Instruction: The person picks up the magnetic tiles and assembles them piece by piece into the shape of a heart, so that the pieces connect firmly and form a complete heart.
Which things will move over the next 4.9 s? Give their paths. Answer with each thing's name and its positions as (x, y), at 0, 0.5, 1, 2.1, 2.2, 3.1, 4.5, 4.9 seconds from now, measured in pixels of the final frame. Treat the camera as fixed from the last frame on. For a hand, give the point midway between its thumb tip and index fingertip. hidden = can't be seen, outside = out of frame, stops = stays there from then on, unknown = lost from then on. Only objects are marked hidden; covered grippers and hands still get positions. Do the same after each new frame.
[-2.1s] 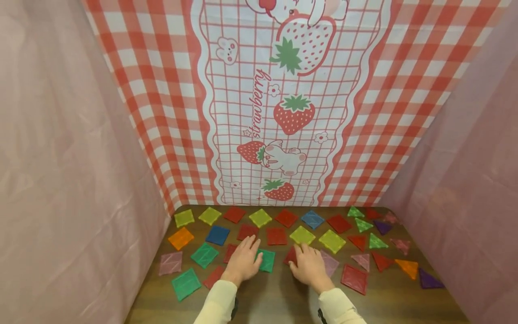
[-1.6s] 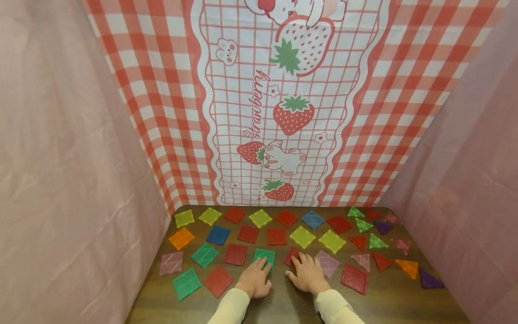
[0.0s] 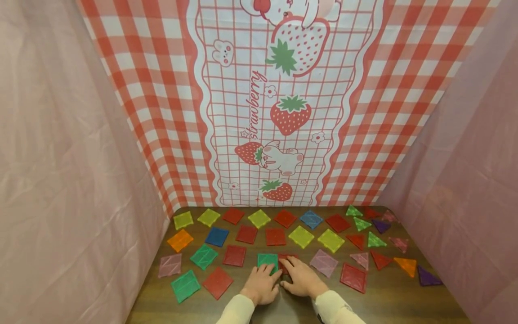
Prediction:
red square magnetic tile: (276, 237) (276, 237) (276, 237) (276, 237) (276, 237) (276, 238) (270, 246) (270, 246)
yellow square magnetic tile: (301, 237) (301, 237) (301, 237) (300, 237) (300, 237) (295, 240) (289, 246) (289, 246)
left hand: (285, 277) (285, 280) (287, 279) (279, 258) (279, 258) (280, 255) (279, 266) (278, 266)
right hand: (286, 271) (289, 273) (291, 275) (301, 246) (301, 248) (299, 250) (290, 263) (290, 263)

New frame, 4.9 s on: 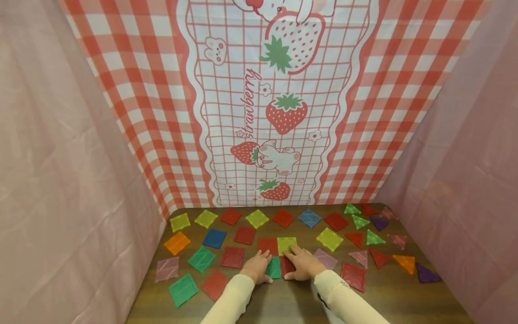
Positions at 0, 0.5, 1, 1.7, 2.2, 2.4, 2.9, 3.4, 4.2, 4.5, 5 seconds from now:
red square magnetic tile: (233, 257) (233, 257) (234, 256) (235, 255) (243, 249) (249, 249) (252, 247) (255, 245) stops
left hand: (277, 267) (277, 268) (252, 256) (244, 261) (253, 260) (256, 257) (260, 253) (263, 244) stops
right hand: (289, 263) (288, 263) (288, 263) (289, 264) (289, 263) (289, 265) (289, 265) (289, 266) (291, 266) (306, 254) (323, 264)

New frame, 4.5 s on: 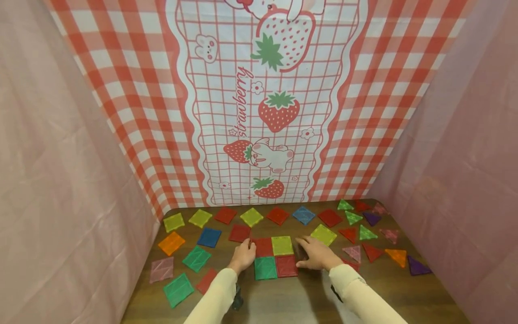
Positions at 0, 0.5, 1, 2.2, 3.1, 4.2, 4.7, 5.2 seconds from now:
pink square magnetic tile: (317, 256) (314, 256) (313, 255) (295, 238) stops
left hand: (257, 240) (257, 240) (257, 241) (256, 240) (257, 241) (247, 243) (245, 241) (245, 235)
right hand: (301, 251) (317, 260) (318, 260) (299, 237) (296, 239) (296, 246) stops

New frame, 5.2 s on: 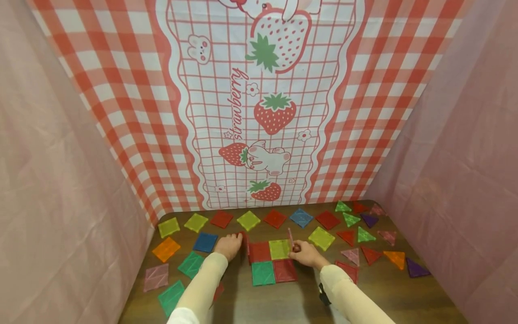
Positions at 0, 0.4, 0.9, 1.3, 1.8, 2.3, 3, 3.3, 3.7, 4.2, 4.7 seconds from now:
green square magnetic tile: (263, 273) (263, 273) (263, 273) (263, 273) (263, 273) (263, 273) (252, 275) stops
red square magnetic tile: (285, 271) (285, 271) (285, 271) (285, 271) (285, 271) (285, 271) (273, 273) stops
red square magnetic tile: (260, 252) (260, 252) (260, 252) (260, 252) (260, 252) (261, 252) (249, 253) stops
yellow square magnetic tile: (279, 249) (279, 249) (279, 249) (279, 249) (279, 249) (280, 249) (269, 251) stops
red square magnetic tile: (248, 248) (248, 248) (248, 248) (248, 248) (247, 245) (248, 246) (237, 248) stops
pink square magnetic tile: (291, 241) (293, 241) (293, 241) (293, 242) (293, 242) (295, 241) (282, 244) stops
red square magnetic tile: (240, 239) (245, 218) (260, 226) (260, 238) (258, 238) (259, 238) (247, 239) stops
left hand: (242, 239) (248, 218) (264, 223) (264, 231) (255, 233) (254, 236) (243, 238) stops
right hand: (294, 251) (294, 251) (294, 250) (295, 251) (294, 250) (296, 252) (285, 252) (285, 253) (310, 230) (319, 246) (315, 247)

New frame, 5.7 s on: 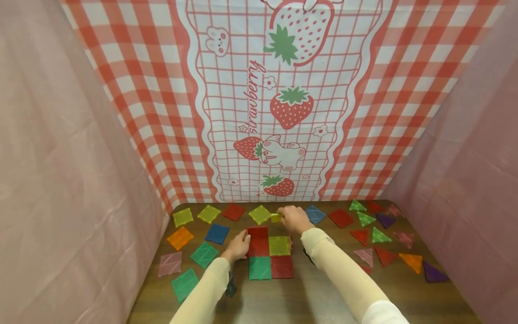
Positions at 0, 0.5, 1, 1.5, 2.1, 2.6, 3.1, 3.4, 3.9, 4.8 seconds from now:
green square magnetic tile: (260, 268) (260, 268) (260, 268) (260, 268) (263, 267) (268, 263) stops
red square magnetic tile: (282, 266) (282, 266) (282, 266) (282, 266) (285, 268) (290, 266) stops
red square magnetic tile: (259, 248) (259, 248) (259, 248) (259, 248) (264, 248) (272, 243) stops
yellow square magnetic tile: (279, 246) (279, 246) (279, 246) (279, 246) (284, 247) (290, 246) stops
red square magnetic tile: (248, 241) (248, 242) (249, 241) (253, 241) (253, 241) (261, 237) stops
pink square magnetic tile: (291, 240) (291, 240) (291, 240) (291, 240) (296, 249) (301, 246) (305, 244) stops
red square magnetic tile: (257, 232) (257, 232) (257, 232) (257, 232) (264, 232) (272, 229) stops
yellow square magnetic tile: (278, 218) (276, 229) (277, 231) (281, 232) (282, 232) (290, 231) stops
green square magnetic tile: (205, 255) (205, 255) (205, 255) (205, 255) (205, 255) (205, 255) (205, 255) (205, 255) (208, 251) (222, 248)
left hand: (253, 232) (254, 232) (254, 233) (257, 235) (259, 237) (266, 233) (265, 235) (240, 234) (217, 256) (229, 246)
right hand: (284, 214) (281, 224) (285, 227) (289, 229) (291, 229) (299, 225) (303, 224) stops

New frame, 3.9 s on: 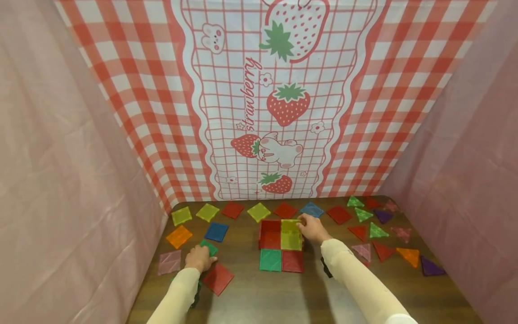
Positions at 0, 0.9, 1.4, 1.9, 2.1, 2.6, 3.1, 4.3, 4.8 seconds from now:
green square magnetic tile: (207, 249) (221, 246) (248, 251) (257, 255) stops
left hand: (216, 254) (228, 244) (254, 244) (262, 247) (263, 246) stops
right hand: (302, 222) (302, 222) (302, 222) (302, 222) (302, 222) (302, 222) (297, 220) (347, 257) (350, 264)

